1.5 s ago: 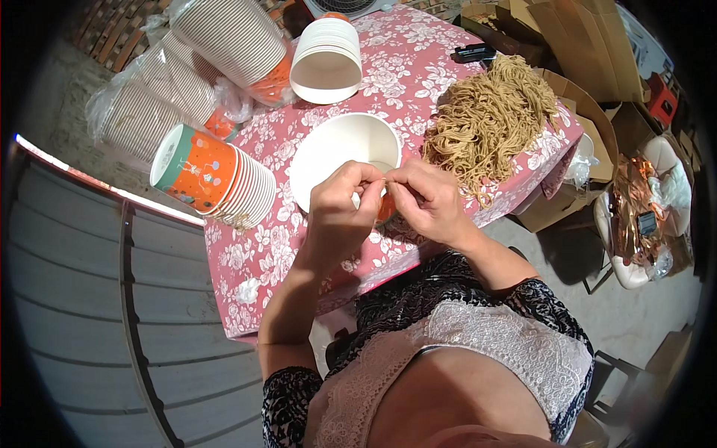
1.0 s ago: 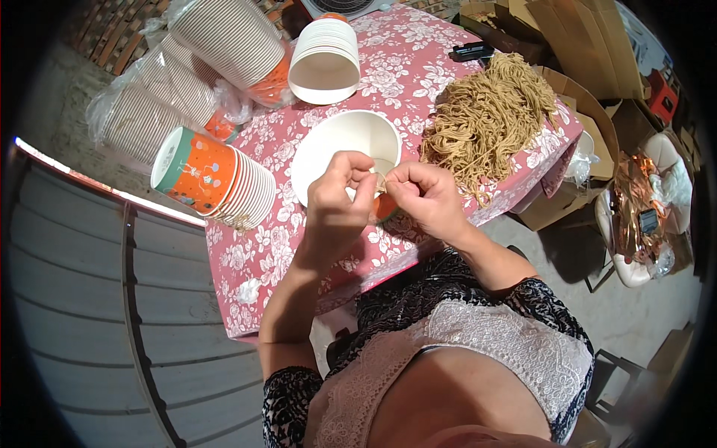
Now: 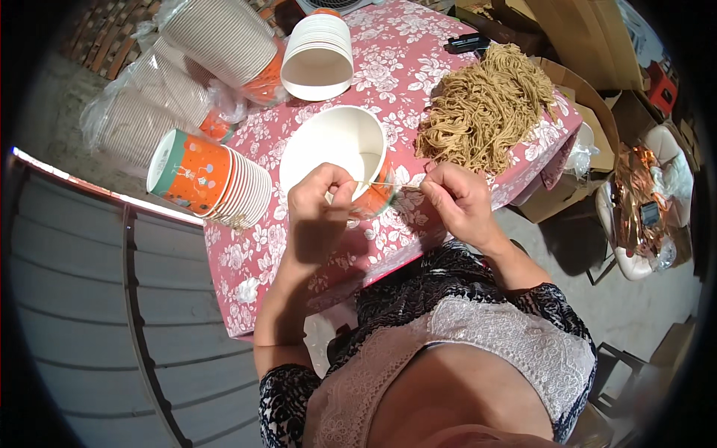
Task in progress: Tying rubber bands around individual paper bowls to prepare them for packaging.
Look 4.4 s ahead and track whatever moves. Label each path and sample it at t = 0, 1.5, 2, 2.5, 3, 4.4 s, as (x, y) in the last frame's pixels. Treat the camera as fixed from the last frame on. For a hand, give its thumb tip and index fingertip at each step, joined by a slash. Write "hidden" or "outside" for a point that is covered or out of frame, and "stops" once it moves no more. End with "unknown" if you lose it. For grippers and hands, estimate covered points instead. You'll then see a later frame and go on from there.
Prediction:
orange printed paper bowl: (337, 160) (340, 188) (349, 195) (337, 182) (363, 134) (302, 176)
tan twine strand: (383, 185) (340, 138) (360, 129) (379, 120) (398, 113) (397, 222)
left hand: (347, 183)/(349, 185) (305, 177)/(311, 171) (316, 164)/(333, 128) (353, 194)/(341, 187) (359, 188)/(350, 176) (374, 229)/(363, 221)
right hand: (426, 187)/(430, 187) (385, 152)/(366, 141) (367, 161)/(366, 158) (367, 183)/(360, 179) (366, 185)/(365, 177) (428, 147)/(395, 154)

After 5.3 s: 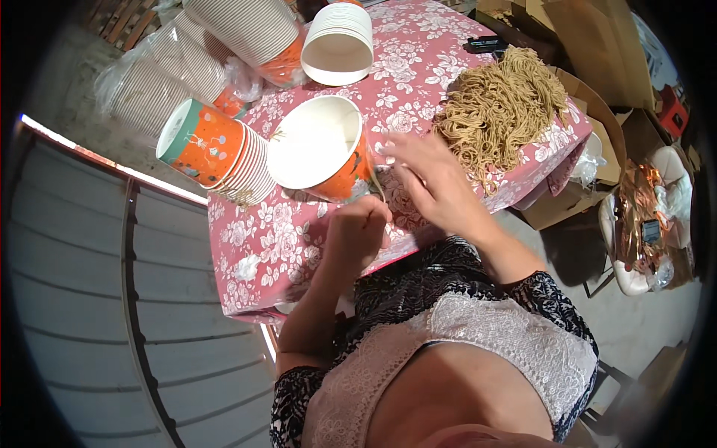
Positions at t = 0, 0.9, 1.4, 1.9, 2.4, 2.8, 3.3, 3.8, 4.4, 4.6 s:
tan twine strand: (378, 186) (358, 116) (350, 132) (351, 128) (344, 124) (346, 124) (348, 121) (353, 127) stops
left hand: (380, 209)/(385, 224) (343, 171)/(334, 165) (338, 181)/(337, 176) (320, 155)/(327, 151) (342, 154)/(352, 146) (342, 155)/(347, 154) (352, 161)/(354, 165) (353, 145)/(344, 156) (333, 158)/(355, 146) (354, 174)/(365, 168)
right hand: (402, 166)/(388, 149) (404, 70)/(399, 67) (386, 166)/(387, 163) (383, 164)/(386, 163) (371, 159)/(373, 158) (371, 165)/(375, 158) (371, 163)/(375, 157) (384, 153)/(389, 144) stops

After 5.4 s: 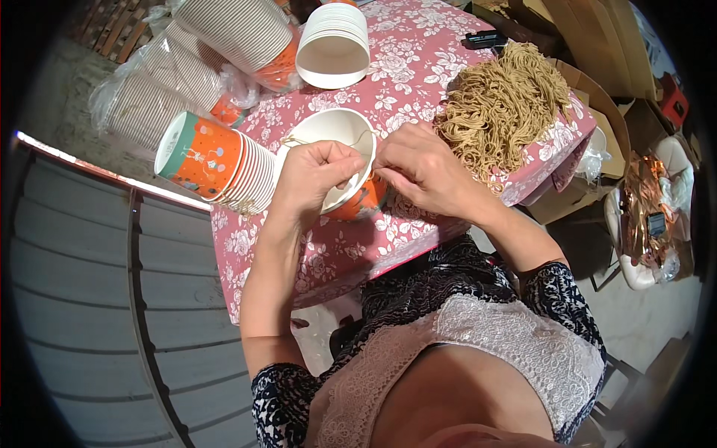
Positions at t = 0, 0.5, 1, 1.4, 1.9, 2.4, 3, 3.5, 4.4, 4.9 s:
tan twine strand: (358, 140) (362, 147) (347, 158) (371, 161) (371, 168) (374, 166) (348, 162) (351, 166) (354, 167) (359, 170)
left hand: (359, 158)/(349, 170) (359, 161)/(358, 167) (370, 172)/(366, 173) (368, 168)/(365, 164) (366, 165)/(363, 164) (365, 176)/(361, 171) (356, 173)/(353, 177) stops
right hand: (384, 172)/(389, 164) (391, 166)/(391, 155) (367, 161)/(363, 151) (388, 160)/(386, 153) (379, 170)/(390, 167) (391, 165)/(387, 160) (379, 165)/(378, 165) (375, 163)/(371, 164) (363, 164)/(366, 167) (380, 174)/(385, 171)

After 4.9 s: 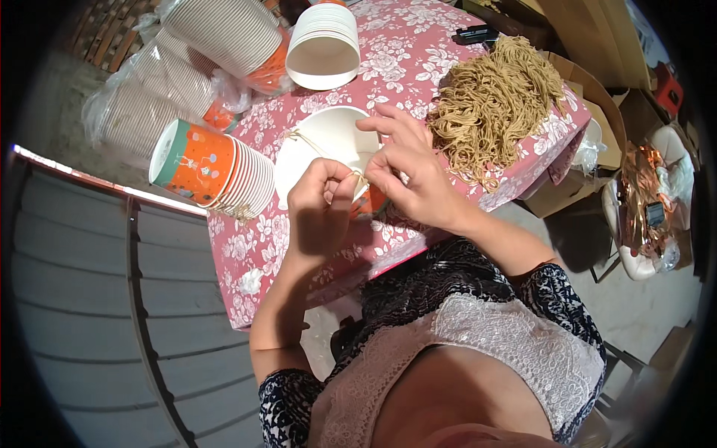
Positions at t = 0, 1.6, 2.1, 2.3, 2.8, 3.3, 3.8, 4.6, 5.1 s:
orange printed paper bowl: (332, 158) (334, 157) (331, 159) (332, 158) (335, 157) (332, 159) (333, 158) (343, 160) (112, 262)
tan twine strand: (351, 171) (342, 161) (337, 168) (336, 167) (337, 162) (339, 168) (357, 171) (363, 152) hidden
left hand: (349, 176)/(345, 179) (356, 196)/(359, 189) (359, 195)/(359, 188) (358, 192)/(358, 184) (354, 187)/(350, 177) (361, 200)/(362, 184) (352, 194)/(354, 190) (289, 194)/(287, 208) (116, 260)/(104, 261)
right hand: (372, 175)/(377, 171) (376, 184)/(377, 182) (373, 187)/(373, 184) (373, 191)/(371, 187) (371, 193)/(370, 191) (372, 189)/(367, 197) (400, 179)/(406, 180) (422, 187)/(414, 184) (452, 169)/(443, 173)

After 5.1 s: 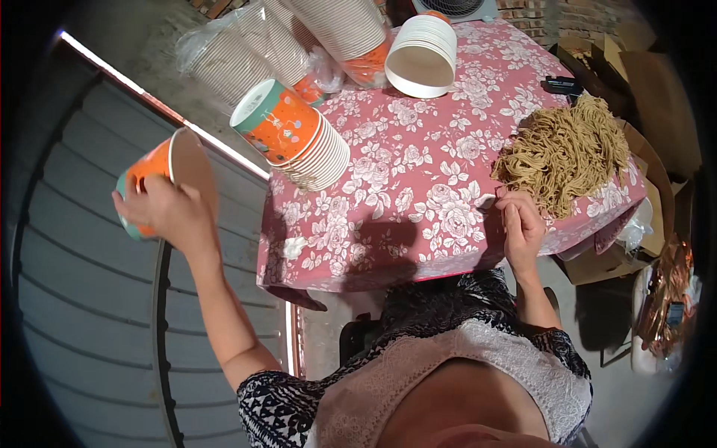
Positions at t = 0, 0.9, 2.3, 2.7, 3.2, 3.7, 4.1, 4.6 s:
orange printed paper bowl: (168, 183) (248, 95) (271, 118) stops
orange printed paper bowl: (420, 69) (420, 69) (420, 71) (403, 82) (397, 145) (403, 159) stops
short stack of nested paper bowls: (425, 47) (425, 47) (425, 47) (423, 47) (416, 59) stops
left hand: (177, 181)/(165, 177) (299, 97)/(288, 89) (405, 50)/(407, 45) (391, 63)/(392, 57) (367, 133)/(371, 122) (381, 202)/(367, 182) (420, 219)/(411, 217) (406, 212)/(401, 210)
right hand: (509, 205)/(501, 206) (501, 213)/(497, 214) (480, 213)/(483, 216) (479, 215)/(483, 219) (491, 226)/(492, 227) (584, 180)/(588, 178) (585, 146)/(587, 144) (577, 116)/(581, 117)

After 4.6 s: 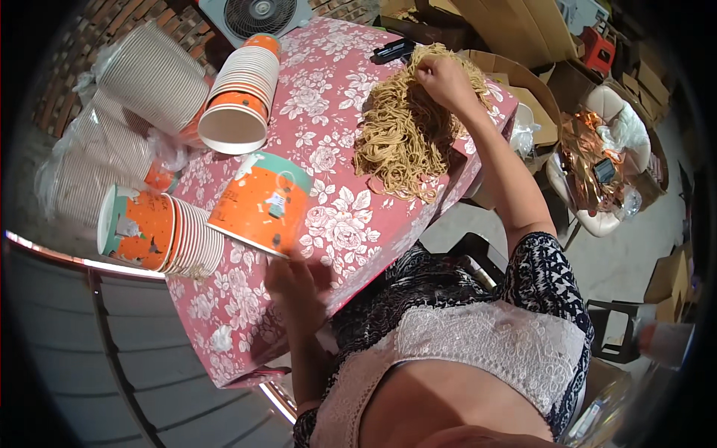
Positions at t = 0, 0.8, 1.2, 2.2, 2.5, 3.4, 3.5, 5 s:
orange printed paper bowl: (262, 205) (260, 212) (271, 203) (274, 211) (267, 217) (280, 207) (281, 205) (288, 216)
tan twine strand: hidden hidden (281, 198) (282, 246) (300, 250) (287, 245) (288, 245) (298, 253)
left hand: (295, 252)/(291, 251) (263, 251)/(257, 239) (282, 246)/(286, 248) (276, 250)/(257, 245) (266, 259)/(254, 253) (282, 250)/(277, 250) (283, 252)/(276, 250) (281, 254)/(288, 235)
right hand: (416, 71)/(420, 69) (277, 87)/(291, 100) (287, 190)/(292, 197) (288, 241)/(290, 239) (290, 227)/(295, 229) (294, 242)/(294, 236) (296, 242)/(297, 236) (306, 252)/(311, 250)

